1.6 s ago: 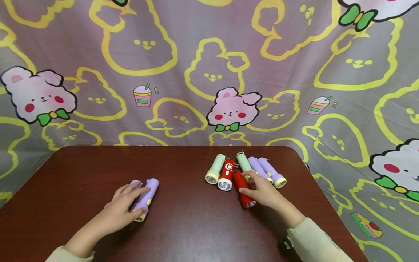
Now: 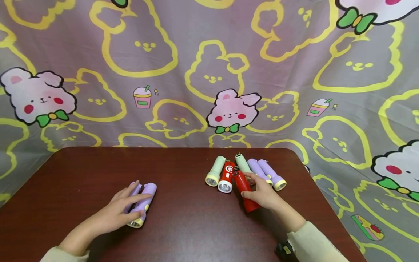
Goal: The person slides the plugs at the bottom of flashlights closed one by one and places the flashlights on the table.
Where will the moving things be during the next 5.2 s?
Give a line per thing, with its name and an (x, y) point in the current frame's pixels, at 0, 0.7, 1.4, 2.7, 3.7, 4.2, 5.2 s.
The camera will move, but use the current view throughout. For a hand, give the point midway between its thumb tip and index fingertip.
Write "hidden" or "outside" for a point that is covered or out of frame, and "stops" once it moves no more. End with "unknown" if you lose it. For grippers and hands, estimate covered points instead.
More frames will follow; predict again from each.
plain red flashlight: (245, 191) (245, 191) (241, 193) (225, 200) (211, 204) (208, 204) (207, 197)
left hand: (147, 206) (147, 206) (146, 206) (149, 205) (150, 203) (158, 192) (193, 179)
right hand: (242, 184) (241, 184) (234, 184) (217, 191) (202, 195) (200, 194) (200, 187)

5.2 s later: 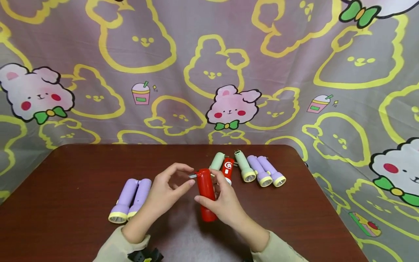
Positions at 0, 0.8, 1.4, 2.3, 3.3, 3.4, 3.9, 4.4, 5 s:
plain red flashlight: (206, 194) (205, 192) (202, 192) (198, 195) (196, 195) (197, 195) (194, 195) (190, 198) (185, 199)
right hand: (200, 184) (201, 183) (200, 183) (195, 186) (194, 184) (194, 185) (192, 186) (187, 189) (183, 190)

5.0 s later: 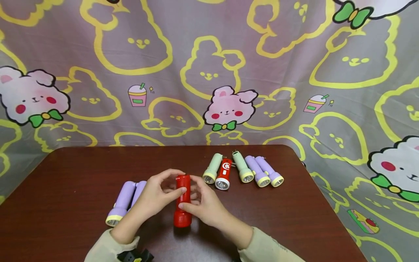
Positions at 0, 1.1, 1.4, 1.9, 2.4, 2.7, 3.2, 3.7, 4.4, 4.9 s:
plain red flashlight: (183, 201) (170, 204) (166, 203) (161, 199) (158, 197) (157, 198) (154, 201) stops
left hand: (185, 183) (165, 183) (150, 182) (141, 187) (143, 193) (146, 196) (150, 198) (152, 200) stops
right hand: (181, 192) (168, 194) (165, 193) (160, 190) (158, 189) (157, 189) (155, 191) (155, 194) (166, 193) (185, 187)

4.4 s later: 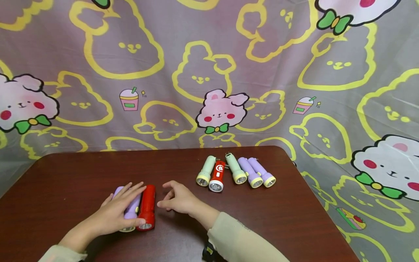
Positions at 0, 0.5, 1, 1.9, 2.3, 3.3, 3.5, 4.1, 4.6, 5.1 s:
right hand: (159, 197) (178, 190) (210, 175) (216, 172) (215, 173) (213, 173) (214, 171) (219, 165) stops

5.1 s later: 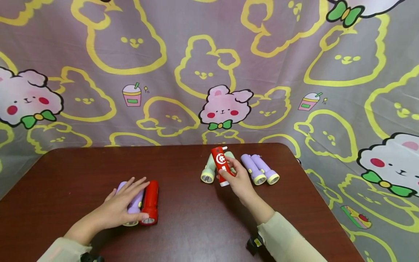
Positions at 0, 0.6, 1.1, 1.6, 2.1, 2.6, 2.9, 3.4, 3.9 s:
red flashlight with white rim and logo: (221, 166) (218, 173) (212, 178) (206, 183) (198, 188) (196, 190) (196, 190) (193, 192) (191, 192)
left hand: (149, 199) (151, 199) (158, 187) (174, 174) (188, 169) (195, 170) (196, 171) (194, 174) (190, 175)
right hand: (222, 164) (216, 172) (211, 177) (204, 182) (195, 186) (193, 187) (192, 187) (190, 189) (188, 190)

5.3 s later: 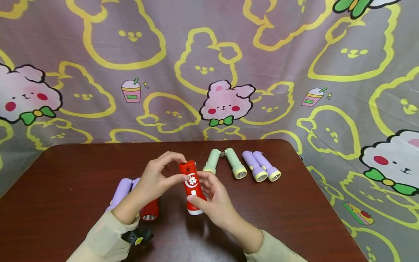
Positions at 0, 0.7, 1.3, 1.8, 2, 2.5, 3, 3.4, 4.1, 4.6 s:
red flashlight with white rim and logo: (192, 188) (192, 189) (189, 189) (190, 186) (190, 185) (187, 186) (181, 189) (177, 188) (171, 194) (166, 196)
left hand: (186, 171) (187, 171) (181, 169) (165, 171) (158, 173) (149, 177) (146, 183) (146, 188) (150, 191) (151, 194)
right hand: (190, 186) (190, 188) (187, 187) (188, 184) (188, 184) (184, 183) (180, 185) (176, 185) (170, 190) (166, 190)

